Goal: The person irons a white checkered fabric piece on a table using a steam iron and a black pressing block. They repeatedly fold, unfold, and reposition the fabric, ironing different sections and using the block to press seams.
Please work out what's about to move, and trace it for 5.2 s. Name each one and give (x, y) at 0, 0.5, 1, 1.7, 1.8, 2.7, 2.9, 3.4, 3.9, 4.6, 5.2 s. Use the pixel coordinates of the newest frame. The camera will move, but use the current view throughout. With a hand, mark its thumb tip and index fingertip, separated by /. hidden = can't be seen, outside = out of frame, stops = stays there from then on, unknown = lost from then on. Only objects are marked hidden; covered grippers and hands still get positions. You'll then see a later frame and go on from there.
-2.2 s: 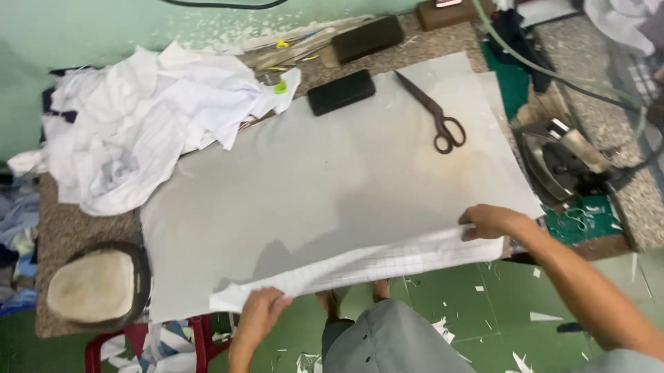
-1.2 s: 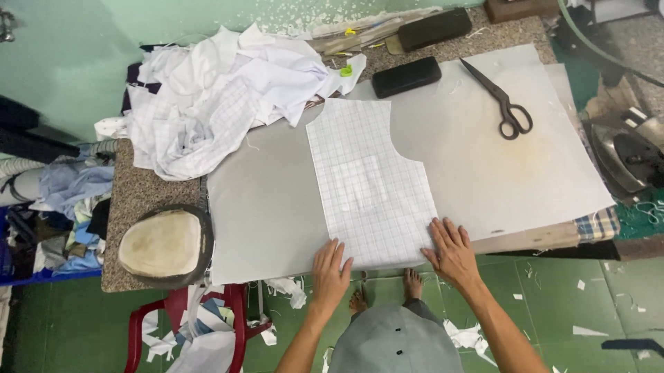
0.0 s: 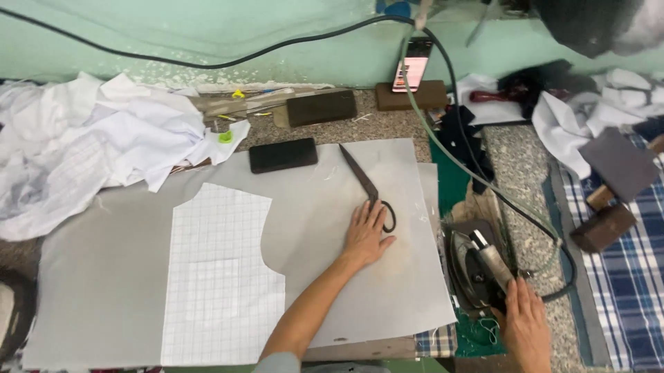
white checkered fabric piece: (220, 280) (220, 280) (220, 280) (220, 280) (220, 280) (220, 280) (220, 280) (220, 280) (236, 288) outside outside
steam iron: (482, 269) (485, 267) (371, 306) (287, 285) (251, 282) (339, 268) (339, 260) (346, 263) stops
black pressing block: (283, 154) (286, 156) (256, 318) (163, 293) (159, 293) (160, 292) (123, 276) (83, 270) stops
oval padded pressing cushion: (12, 313) (12, 313) (12, 313) (12, 313) (12, 313) (12, 313) (12, 313) (12, 313) outside (28, 309) (194, 298)
left hand: (394, 236)/(384, 208) (283, 171)/(288, 147) (257, 343)/(260, 310) (177, 307)/(160, 290) (175, 305)/(155, 291) (175, 304)/(154, 291) (138, 286)/(115, 274) outside outside outside (135, 320)/(147, 307)
right hand: (492, 311)/(513, 281) (483, 269)/(501, 260) (359, 301)/(381, 296) (261, 280)/(286, 260) (223, 285)/(246, 262) (309, 250)/(337, 246) (322, 292)/(339, 255) (228, 246)/(226, 227) (205, 215)/(214, 205) outside outside

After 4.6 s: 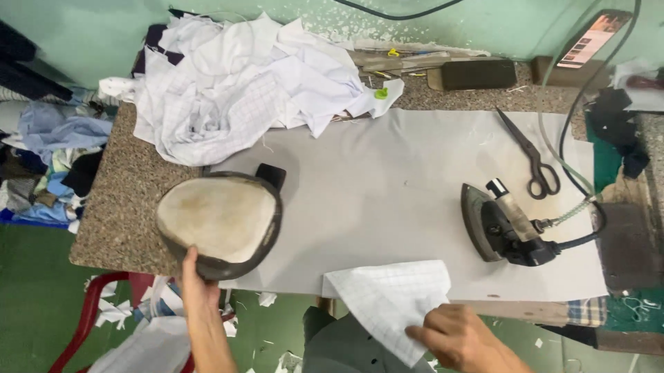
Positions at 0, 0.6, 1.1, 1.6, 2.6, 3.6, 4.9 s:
white checkered fabric piece: (392, 300) (413, 357) (391, 277) (364, 243) (370, 246) (367, 241) (370, 236)
oval padded pressing cushion: (219, 223) (361, 237) (337, 250) (366, 249) hidden hidden hidden
left hand: (194, 249)/(192, 247) (331, 244)/(319, 238) (327, 255)/(315, 247) (348, 294)/(319, 278) (337, 231)/(319, 227) (347, 322)/(334, 307) (370, 251)/(356, 224)
right hand: (416, 331)/(410, 333) outside (378, 202)/(374, 201) (398, 274)/(419, 250) (403, 222)/(416, 218) (399, 283)/(404, 256) (396, 269)/(401, 245)

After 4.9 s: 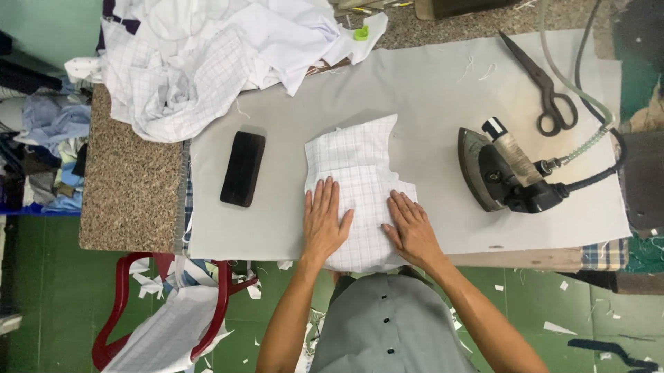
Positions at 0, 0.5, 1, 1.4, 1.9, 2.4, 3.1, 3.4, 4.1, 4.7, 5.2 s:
steam iron: (503, 171) (503, 171) (496, 169) (493, 187) (474, 235) (346, 222) (364, 220) (364, 222) (388, 222) (495, 201) (497, 199)
black pressing block: (243, 168) (243, 168) (243, 168) (243, 168) (243, 168) (245, 169) (260, 204) (244, 192) (300, 234) (362, 228) (341, 222)
left hand: (352, 210)/(337, 184) (368, 223)/(350, 195) (378, 250)/(354, 223) (348, 220)/(325, 187) (299, 221)/(278, 198) (258, 190)/(233, 176) (276, 218)/(250, 209) (258, 205)/(235, 192) (313, 256)/(292, 232) (369, 246)/(372, 224) (351, 243)/(348, 216)
right hand: (383, 226)/(388, 200) (521, 209)/(538, 179) (534, 190)/(523, 155) (487, 166)/(509, 167) (465, 222)/(477, 205) (326, 241)/(333, 216) (346, 240)/(353, 217) (348, 241)/(352, 217) (369, 245)/(377, 226) (491, 176)/(513, 169) (481, 229)/(501, 203)

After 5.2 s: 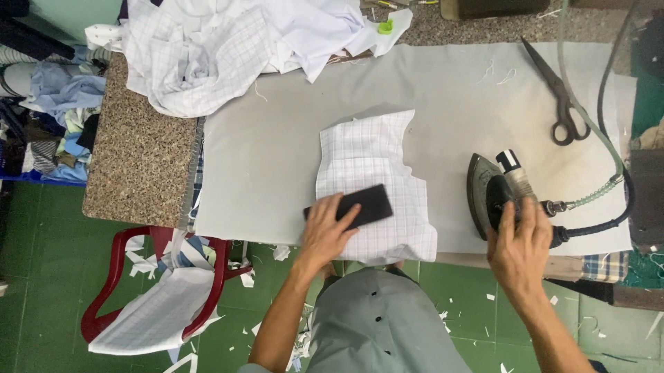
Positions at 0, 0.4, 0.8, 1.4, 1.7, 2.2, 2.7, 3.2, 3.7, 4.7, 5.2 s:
white checkered fabric piece: (373, 181) (369, 192) (370, 191) (365, 194) stops
steam iron: (505, 199) (507, 203) (507, 203) (507, 203) (507, 203) (507, 203) (507, 201) (506, 199) (360, 211) (345, 168) (418, 142)
black pressing block: (351, 208) (269, 192) (268, 193) (268, 193) (268, 193) (268, 193) (273, 194) (281, 278) (321, 267) (348, 233) (327, 175)
left hand: (358, 230)/(357, 203) (282, 200)/(276, 182) (329, 249)/(315, 233) (328, 224)/(313, 204) (355, 205)/(338, 175) (354, 207)/(337, 175) (287, 205)/(270, 182) (282, 274)/(267, 261) (340, 282)/(318, 259) (369, 250)/(341, 234) (345, 190)/(329, 171)
right hand: (488, 226)/(512, 201) (427, 234)/(439, 224) (428, 237)/(434, 233) (416, 221)/(424, 200) (379, 205)/(386, 179) (380, 207)/(388, 179) (506, 238)/(541, 211) (499, 180)/(504, 180) (328, 219)/(349, 198) (311, 183)/(324, 162) (401, 143)/(414, 116)

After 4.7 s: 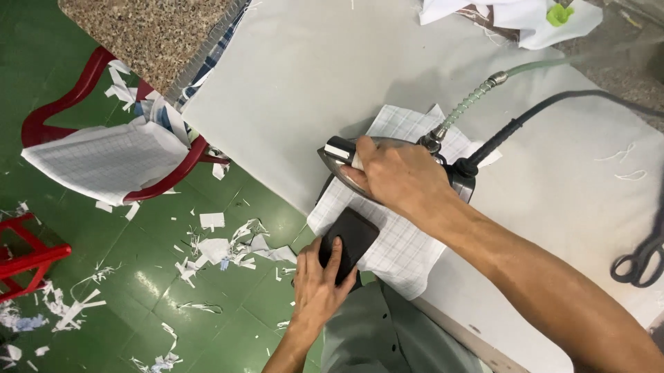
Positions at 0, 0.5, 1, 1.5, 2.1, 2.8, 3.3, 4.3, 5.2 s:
white checkered fabric piece: (394, 228) (394, 228) (394, 228) (394, 228) (394, 228) (394, 228) (394, 228) (388, 209) (373, 190)
steam iron: (389, 171) (493, 203) (417, 206) (440, 217) (462, 244) (519, 297) (515, 296) (519, 283) (421, 245)
black pressing block: (347, 243) (367, 174) (329, 221) (330, 221) (337, 227) (408, 206) (305, 116) (291, 105) (275, 126)
left hand: (354, 266)/(339, 239) (374, 197)/(371, 166) (337, 238)/(328, 214) (337, 237)/(327, 213) (340, 240)/(334, 216) (393, 225)/(421, 211) (311, 127)/(324, 103) (369, 218)/(363, 175) (286, 148)/(275, 114)
right hand: (344, 171)/(373, 154) (481, 203)/(518, 179) (386, 214)/(405, 190) (415, 224)/(436, 205) (448, 250)/(467, 231) (515, 322)/(563, 310) (529, 291)/(560, 291) (540, 281)/(572, 276) (410, 250)/(442, 231)

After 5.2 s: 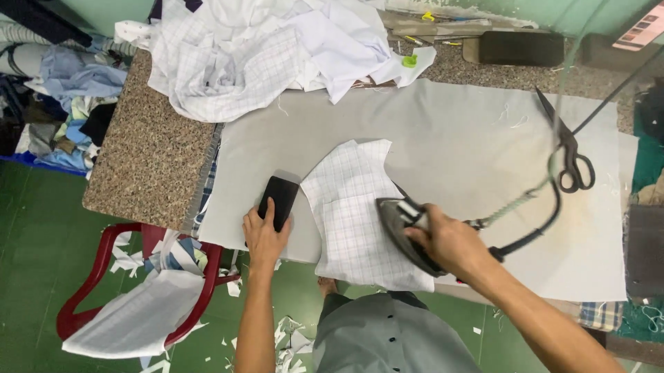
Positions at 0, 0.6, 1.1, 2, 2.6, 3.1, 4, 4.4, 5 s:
white checkered fabric piece: (358, 216) (358, 216) (358, 216) (358, 216) (332, 263) outside (110, 352) (127, 332) hidden
steam iron: (417, 233) (426, 206) (545, 283) outside hidden hidden hidden hidden hidden
black pressing block: (274, 207) (302, 281) (416, 215) (524, 218) stops
left hand: (288, 219)/(271, 199) (312, 278)/(290, 264) (431, 229)/(423, 206) (359, 277)/(326, 280) (294, 331)/(292, 345) outside outside (143, 359)/(133, 354) (241, 294)/(245, 283)
right hand: (408, 235)/(422, 213) (416, 191)/(433, 187) (531, 269)/(545, 269) (653, 261)/outside (291, 355)/(277, 334) outside (96, 284)/(81, 269) (241, 294)/(243, 278) (408, 301)/(426, 293)

